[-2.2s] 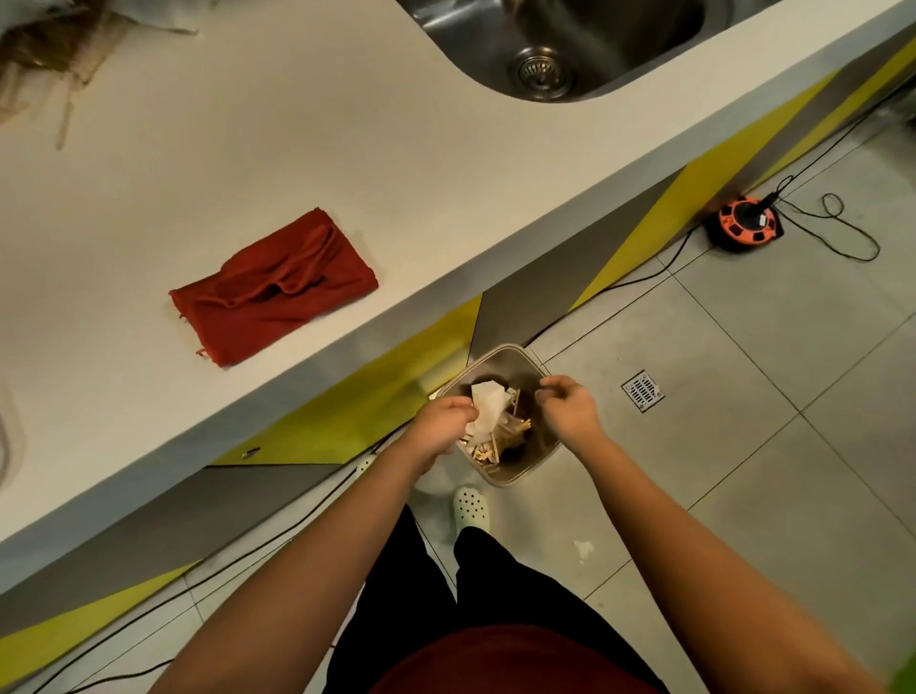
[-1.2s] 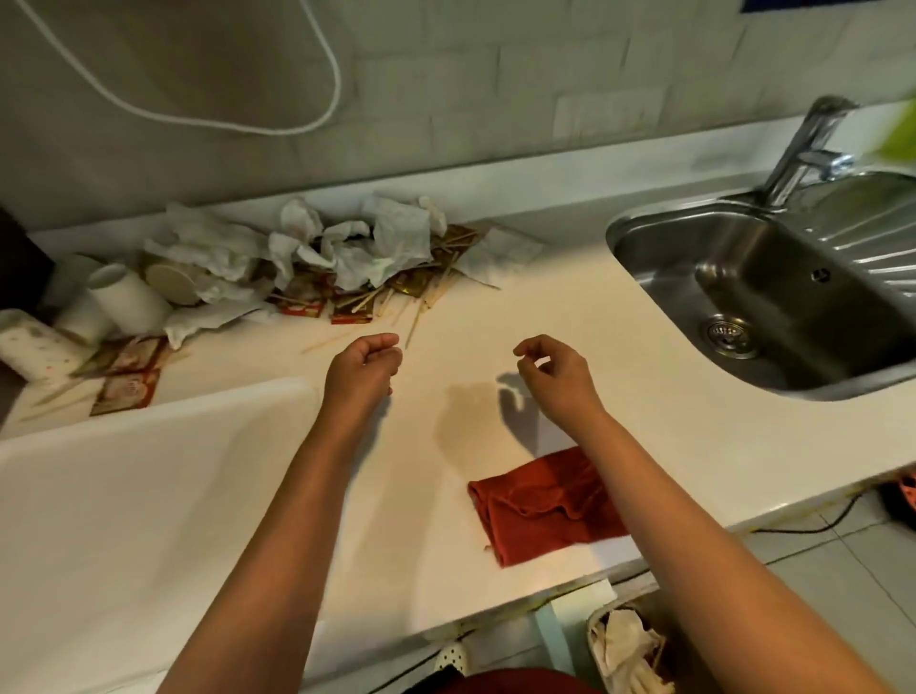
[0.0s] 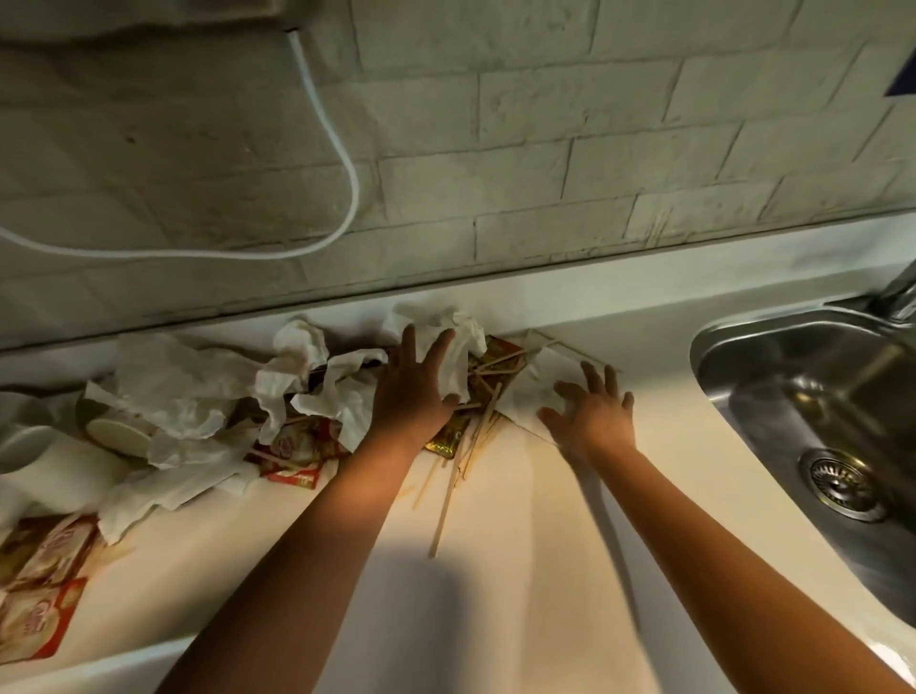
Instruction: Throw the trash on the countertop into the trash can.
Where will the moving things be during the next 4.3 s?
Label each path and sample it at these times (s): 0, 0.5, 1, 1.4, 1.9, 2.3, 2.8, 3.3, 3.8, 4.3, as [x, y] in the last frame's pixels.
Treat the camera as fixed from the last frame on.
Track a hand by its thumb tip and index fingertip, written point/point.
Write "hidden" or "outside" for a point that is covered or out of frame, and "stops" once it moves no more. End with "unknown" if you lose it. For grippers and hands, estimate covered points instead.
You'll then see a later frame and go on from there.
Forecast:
large white paper napkin: [447, 351] [412, 334] [409, 368] [510, 470] outside outside outside stops
flat white tissue: [544, 389] [571, 389] [595, 453] [688, 560] outside outside outside outside outside hidden
left hand: [455, 393]/[448, 331] [386, 333]/[388, 319] [368, 419]/[362, 398] [489, 581]/[503, 569] outside outside outside outside outside [356, 575]/[366, 548]
right hand: [542, 407]/[555, 382] [596, 393]/[588, 388] [628, 475]/[620, 473] [747, 599]/[733, 589] outside outside outside outside outside [521, 600]/[513, 572]

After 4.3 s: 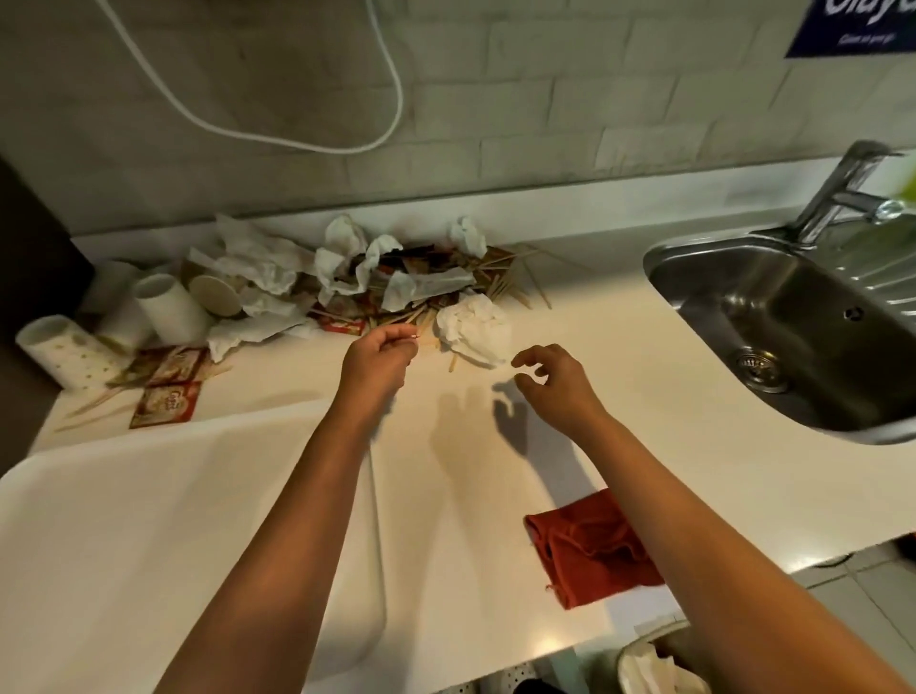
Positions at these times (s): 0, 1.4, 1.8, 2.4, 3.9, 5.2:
crumpled white tissue: [475, 329] [500, 308] [540, 323] [616, 378] outside outside
folded white tissue: [425, 286] [448, 283] [454, 272] [476, 359] outside [656, 693]
left hand: [411, 339]/[416, 325] [421, 278]/[415, 277] [428, 277]/[416, 275] [459, 345]/[480, 341] outside [692, 461]/[715, 434]
right hand: [515, 372]/[510, 361] [507, 313]/[505, 308] [544, 328]/[545, 322] [621, 379]/[614, 378] outside [764, 468]/[765, 449]

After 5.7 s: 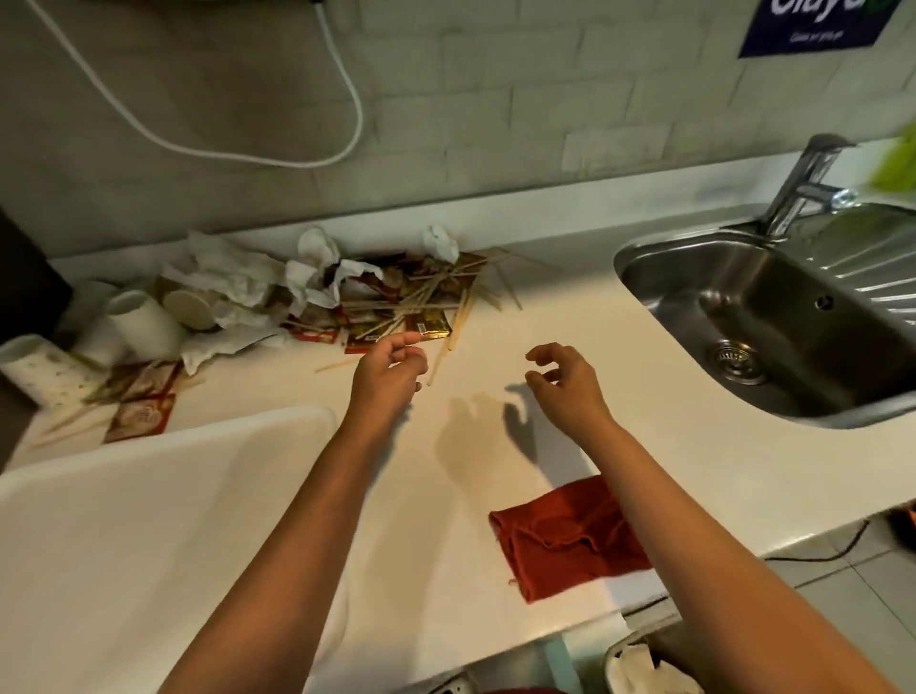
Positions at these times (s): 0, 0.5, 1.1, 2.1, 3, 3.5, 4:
thick bunch of wooden stirrers: [415, 298] [415, 298] [434, 280] [422, 272] [423, 323] [424, 313] [438, 322]
bunch of wooden stirrers: [461, 315] [461, 315] [471, 308] [482, 306] [490, 320] [512, 322] [480, 286]
left hand: [419, 356]/[425, 338] [395, 300]/[398, 294] [426, 297]/[408, 292] [407, 285]/[402, 267] [407, 329]/[417, 339] [407, 324]/[426, 332] [421, 329]/[438, 337]
right hand: [532, 372]/[527, 357] [494, 331]/[502, 323] [468, 303]/[491, 297] [479, 307]/[488, 304] [494, 319]/[498, 322] [513, 323]/[514, 329] [463, 276]/[467, 297]

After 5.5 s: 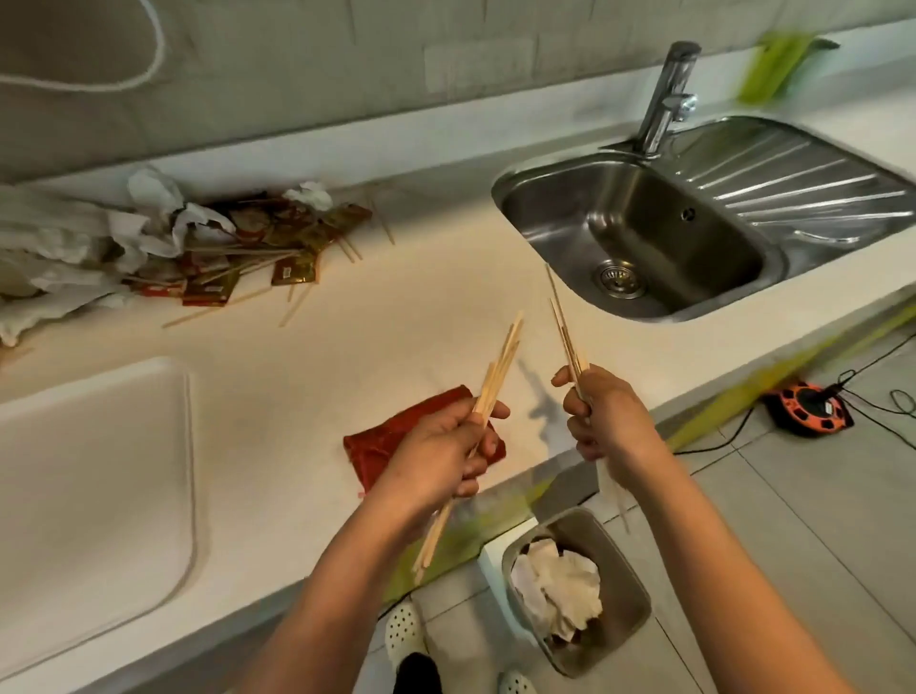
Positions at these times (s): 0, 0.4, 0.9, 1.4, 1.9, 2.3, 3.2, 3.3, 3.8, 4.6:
thick bunch of wooden stirrers: [475, 429] [558, 580] [531, 627] [557, 586] [557, 586] [557, 586] hidden hidden hidden hidden
bunch of wooden stirrers: [580, 379] [684, 513] [612, 631] [564, 586] [564, 586] [564, 586] hidden hidden hidden hidden
long gold and red sachet: [335, 225] [335, 225] [335, 225] [335, 225] [335, 225] [335, 225] [335, 225] [335, 225] [335, 225] [317, 233]
left hand: [483, 424]/[515, 424] [578, 577]/[605, 592] [541, 610]/[562, 617] [554, 575]/[554, 579] [604, 509]/[612, 497] [485, 371]/[498, 357] [223, 291]/[225, 279] [227, 281]/[230, 271] [274, 260]/[281, 253] [311, 272]/[300, 246]
right hand: [589, 393]/[566, 393] [688, 521]/[677, 532] [608, 624]/[609, 620] [604, 604]/[603, 608] [626, 497]/[619, 490] [561, 375]/[548, 366] [336, 291]/[331, 286] [335, 283]/[329, 278] [340, 247]/[339, 247] [329, 240]/[312, 208]

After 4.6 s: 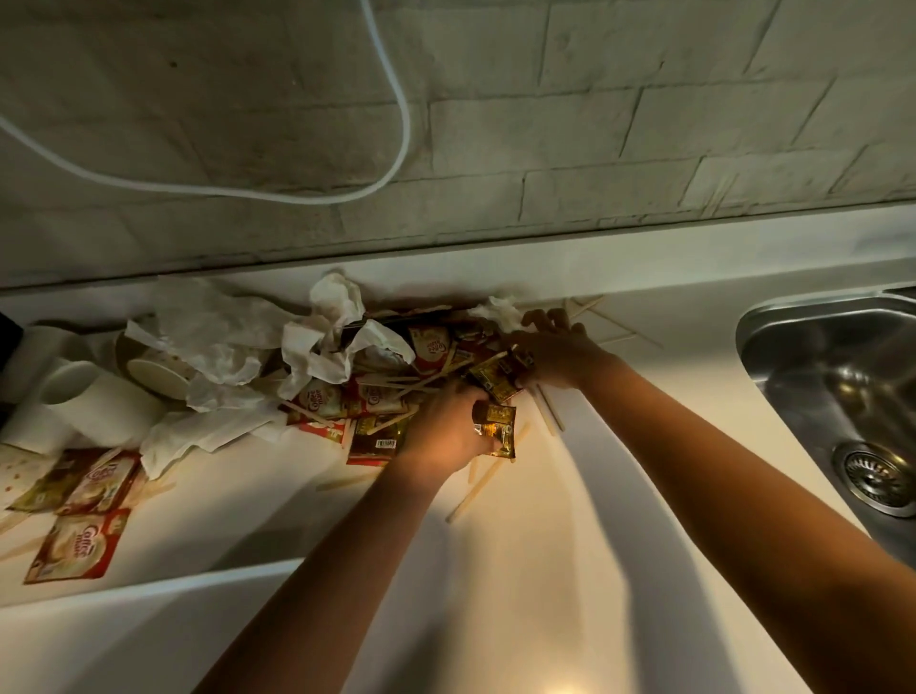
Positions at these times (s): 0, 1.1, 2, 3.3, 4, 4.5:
small gold sachet: [494, 429] [569, 641] outside outside hidden hidden
long gold and red sachet: [504, 371] [722, 648] outside outside hidden hidden
few wooden stirrers: hidden [499, 417] [499, 417] [499, 417] [499, 417] [525, 378]
left hand: [498, 440]/[486, 392] [544, 601]/[561, 582] outside outside/[601, 691] [503, 445]/[498, 422] [557, 387]/[497, 346]
right hand: [518, 384]/[502, 334] [737, 588]/[718, 619] outside outside [616, 431]/[627, 410] [561, 347]/[626, 310]

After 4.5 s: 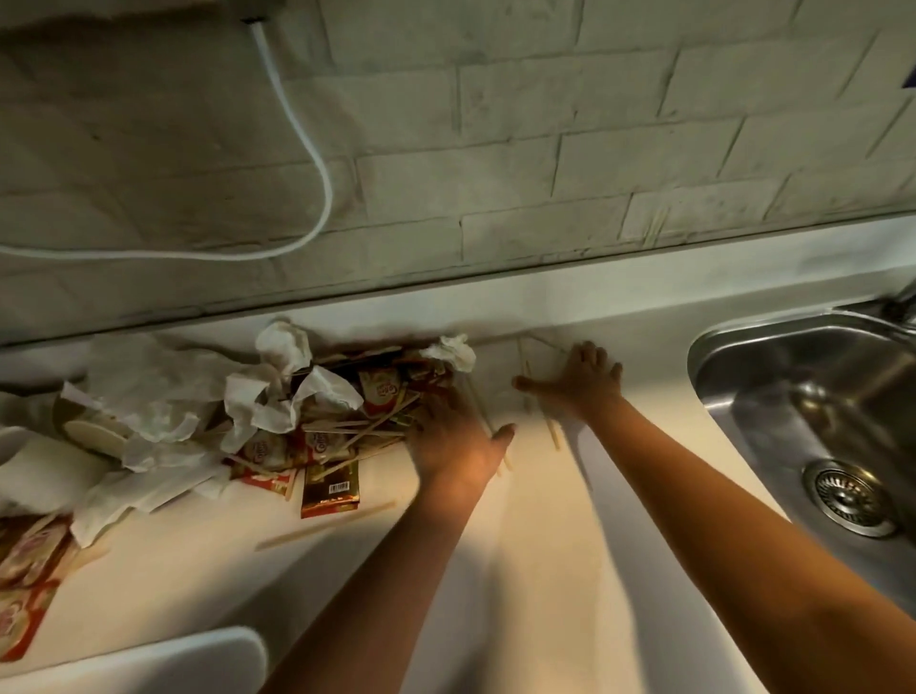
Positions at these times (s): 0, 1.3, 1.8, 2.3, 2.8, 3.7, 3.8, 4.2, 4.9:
few wooden stirrers: [479, 415] [421, 427] [417, 416] [456, 376] [497, 569] outside outside outside outside
small bunch of wooden stirrers: [541, 389] [533, 415] [533, 409] [576, 454] [658, 637] outside outside outside outside
left hand: [507, 424]/[448, 384] [425, 442]/[432, 432] [429, 441]/[433, 415] [431, 410]/[450, 420] outside outside outside outside outside
right hand: [513, 382]/[579, 340] [528, 420]/[535, 407] [542, 445]/[547, 437] [583, 488]/[560, 482] outside outside outside outside outside

